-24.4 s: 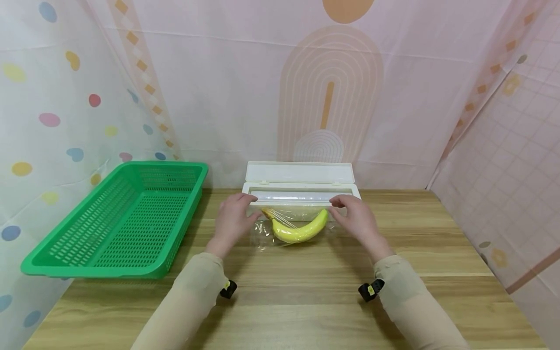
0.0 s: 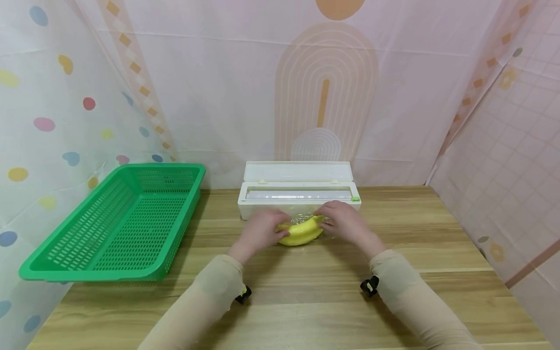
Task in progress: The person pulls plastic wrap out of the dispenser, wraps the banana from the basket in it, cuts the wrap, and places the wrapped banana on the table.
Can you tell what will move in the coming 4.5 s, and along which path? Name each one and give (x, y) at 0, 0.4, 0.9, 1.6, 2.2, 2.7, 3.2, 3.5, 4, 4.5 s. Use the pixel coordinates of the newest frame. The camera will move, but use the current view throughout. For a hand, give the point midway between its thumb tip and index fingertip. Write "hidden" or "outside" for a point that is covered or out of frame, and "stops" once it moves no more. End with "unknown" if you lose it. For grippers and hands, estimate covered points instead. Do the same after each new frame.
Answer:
yellow banana bunch: (299, 234) (300, 234) (299, 236) (300, 243) (299, 246) (299, 247) (294, 250) (290, 251) stops
clear plastic wrap sheet: (299, 224) (300, 225) (299, 227) (298, 231) (300, 236) (301, 237) (299, 242) (296, 247) (292, 251) (291, 253)
left hand: (277, 226) (281, 229) (280, 232) (278, 242) (274, 245) (273, 246) stops
right hand: (304, 220) (298, 224) (297, 226) (299, 235) (311, 221) (308, 232) (299, 244) (291, 255) (281, 266) (280, 267)

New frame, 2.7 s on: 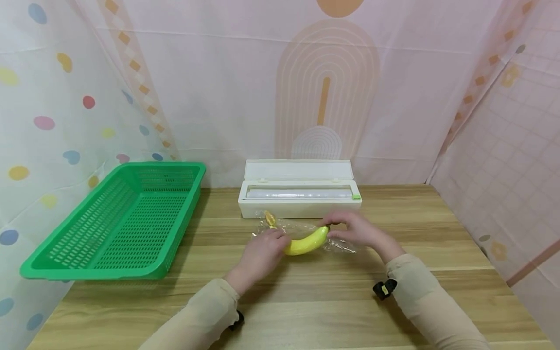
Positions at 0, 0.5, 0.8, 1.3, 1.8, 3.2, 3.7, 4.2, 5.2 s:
yellow banana bunch: (299, 246) (295, 248) (291, 250) (288, 248) (289, 249) (292, 252) (292, 252) (292, 251) (293, 257)
clear plastic wrap sheet: (302, 236) (300, 241) (296, 246) (292, 249) (292, 252) (294, 261) (293, 261) (294, 260) (295, 265)
left hand: (273, 245) (270, 248) (269, 248) (270, 250) (271, 248) (273, 222) (275, 223) (274, 226) (275, 229)
right hand: (309, 231) (299, 243) (291, 253) (282, 265) (281, 266) (285, 224) (282, 226) stops

